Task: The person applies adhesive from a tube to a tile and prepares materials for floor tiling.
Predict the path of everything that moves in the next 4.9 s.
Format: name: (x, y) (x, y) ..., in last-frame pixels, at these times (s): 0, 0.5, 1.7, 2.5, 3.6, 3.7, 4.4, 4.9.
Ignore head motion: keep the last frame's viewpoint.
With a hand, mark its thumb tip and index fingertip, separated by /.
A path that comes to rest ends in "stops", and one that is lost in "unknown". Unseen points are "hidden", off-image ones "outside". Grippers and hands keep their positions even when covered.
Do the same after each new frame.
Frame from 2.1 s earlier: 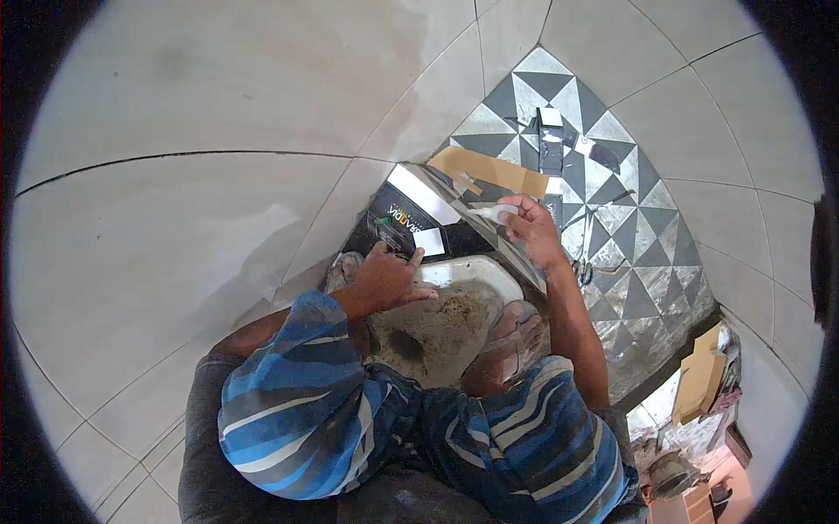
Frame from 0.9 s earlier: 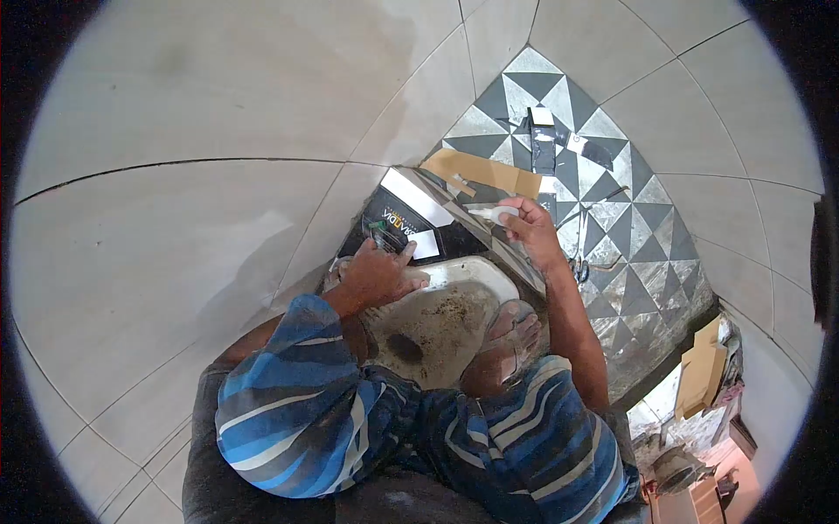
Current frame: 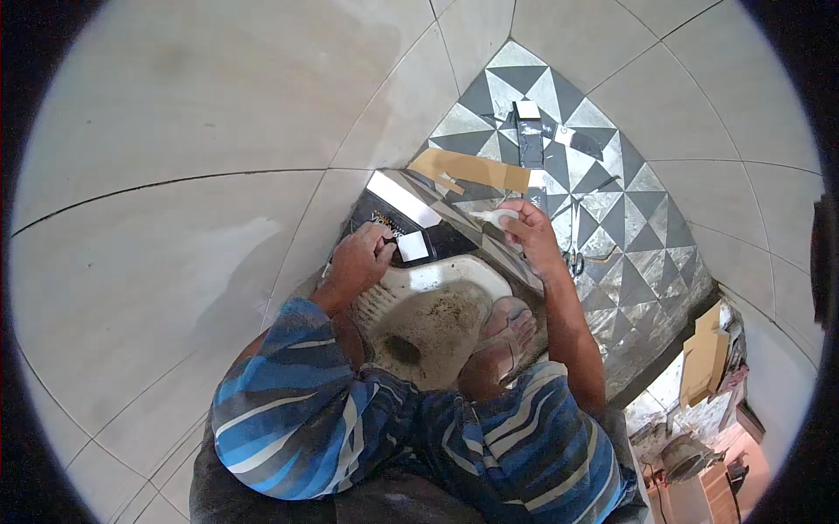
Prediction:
small white glue bottle: (498, 217) (502, 218) (517, 229) (412, 289) (419, 282) (419, 283) (420, 279) (418, 274)
black and white printed cardboard template: (396, 223) (394, 223) (399, 234) (383, 260) stops
left hand: (392, 248)/(387, 235) (403, 258)/(404, 240) (408, 254)/(420, 234) (381, 255)/(394, 249) stops
right hand: (501, 220)/(500, 212) (503, 221)/(501, 212) (523, 229)/(522, 221) (416, 296)/(414, 287) (419, 291)/(421, 280) (418, 291)/(420, 279) (418, 287)/(420, 276) (420, 281)/(420, 267)

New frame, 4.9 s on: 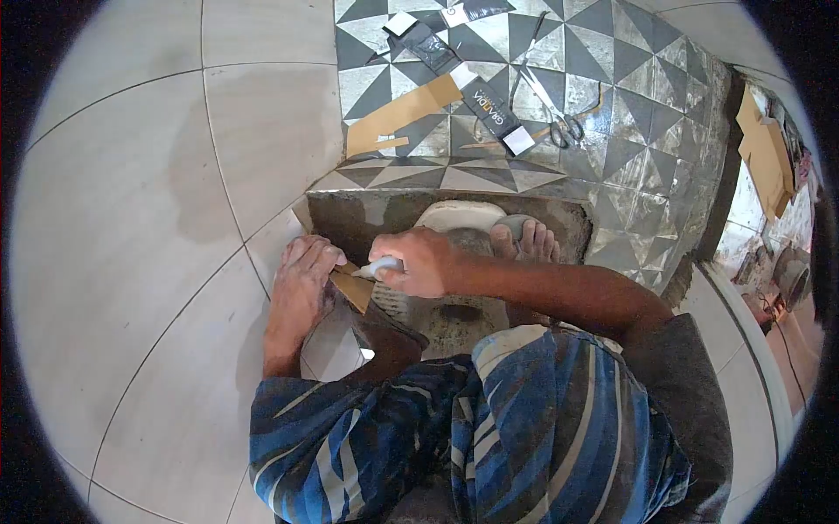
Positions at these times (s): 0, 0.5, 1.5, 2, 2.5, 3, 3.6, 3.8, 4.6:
small white glue bottle: (380, 267) (379, 268) (373, 265) (379, 263) (393, 263) (403, 213) (458, 148) (465, 151) (487, 160)
black and white printed cardboard template: (342, 282) (342, 282) (342, 283) (343, 284) (345, 281) (342, 255) (359, 233) (361, 223) (340, 225)
left hand: (329, 279)/(337, 260) (327, 282)/(336, 262) (328, 283)/(338, 261) (329, 283)/(338, 262) (333, 283)/(341, 259) (350, 263)/(353, 223) (361, 230)/(356, 197) (367, 222)/(356, 192) (387, 227)/(372, 188)
right hand: (384, 274)/(379, 259) (384, 277)/(380, 263) (379, 274)/(380, 262) (383, 272)/(381, 258) (393, 274)/(392, 261) (405, 218)/(407, 208) (461, 158)/(453, 144) (468, 164)/(462, 150) (489, 168)/(482, 153)

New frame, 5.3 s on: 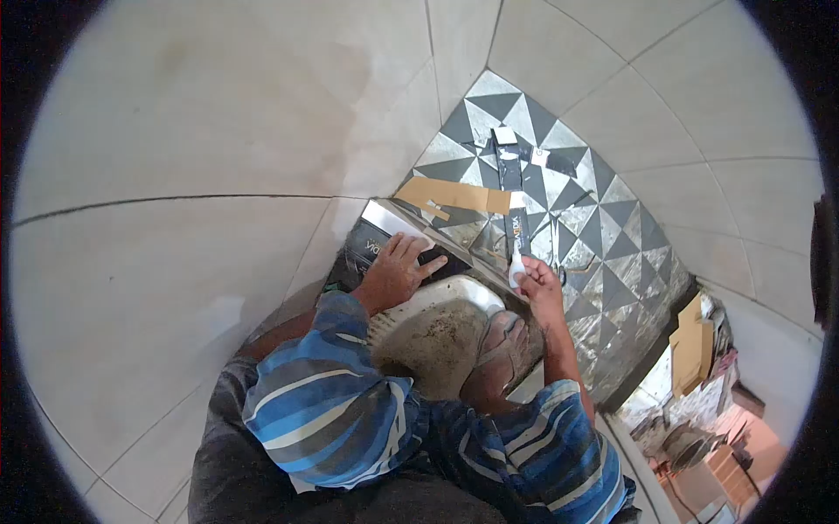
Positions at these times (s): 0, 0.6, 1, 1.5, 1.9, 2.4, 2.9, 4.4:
small white glue bottle: (516, 271) (512, 275) (513, 275) (514, 275) (517, 278) (547, 260) (554, 265) hidden
black and white printed cardboard template: (383, 245) (376, 245) (376, 244) (379, 244) (383, 243) (393, 246) (397, 247) (435, 256)
left hand: (421, 272)/(445, 259) (426, 278)/(440, 259) (427, 279)/(441, 258) (427, 278)/(440, 256) (425, 273)/(439, 255) (426, 277)/(445, 265) (405, 271)/(421, 243) (394, 276)/(400, 234)
right hand: (517, 276)/(518, 262) (512, 285)/(510, 270) (512, 280)/(513, 267) (513, 279)/(514, 268) (517, 279)/(516, 272) (540, 264)/(548, 264) (548, 268)/(559, 271) (620, 304)/(627, 307)

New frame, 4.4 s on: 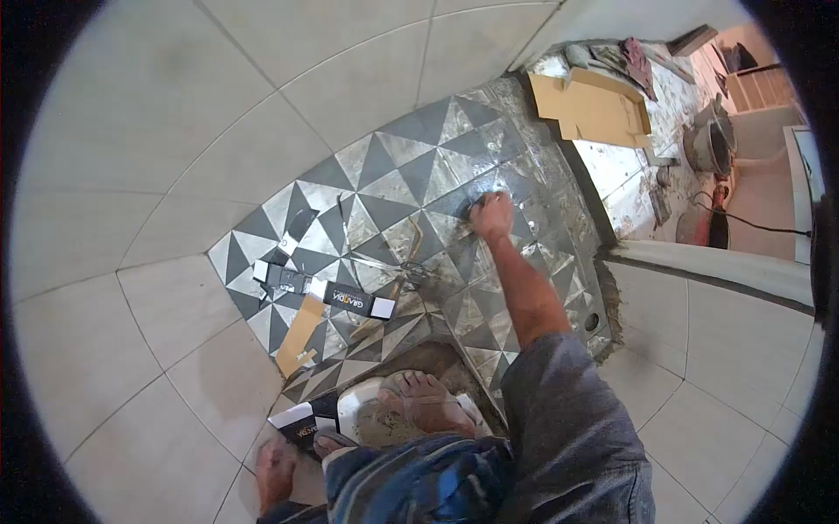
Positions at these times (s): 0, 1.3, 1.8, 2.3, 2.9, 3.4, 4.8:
large flattened brown cardboard box: (593, 107) (593, 107) (590, 104) (532, 157) (314, 360) (368, 300) (310, 362)
left hand: (299, 461)/(278, 439) (279, 426)/(283, 411) (277, 434)/(284, 431) unknown
right hand: (476, 209)/(486, 197) (563, 161)/(570, 138) (568, 148)/(577, 128) unknown

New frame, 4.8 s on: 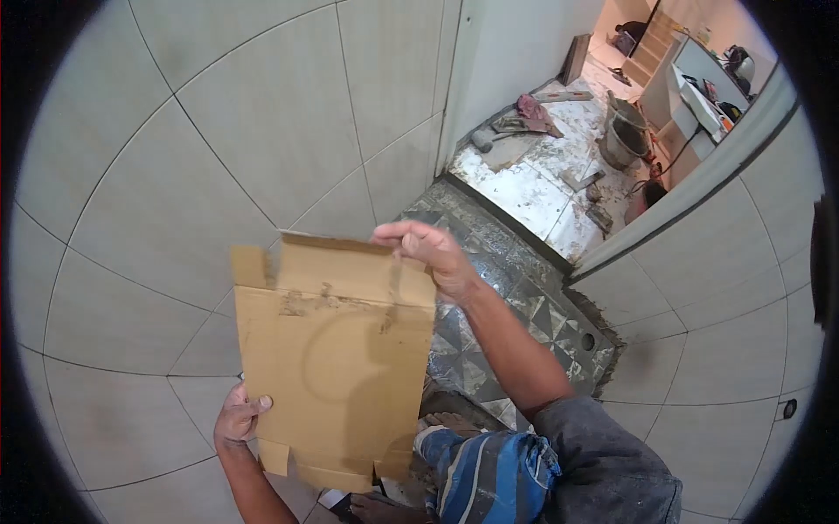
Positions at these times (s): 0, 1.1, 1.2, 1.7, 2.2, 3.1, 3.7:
large flattened brown cardboard box: (336, 360) (229, 371) (216, 380) (172, 457) (166, 441) (164, 355) (278, 272)
black-handled scissors: (400, 359) (400, 359) (400, 359) (400, 359) (385, 354) (411, 362) (466, 398)
left hand: (267, 401)/(274, 373) (192, 397)/(191, 375) (178, 409)/(179, 379) (174, 486)/(169, 478) (170, 500)/(168, 499) (160, 430)/(156, 415) (229, 340)/(231, 316)
right hand: (401, 241)/(382, 232) (378, 335)/(381, 336) (361, 393)/(363, 392) (327, 465)/(326, 464) (383, 365)/(385, 360) (418, 372)/(420, 362) (468, 425)/(434, 392)

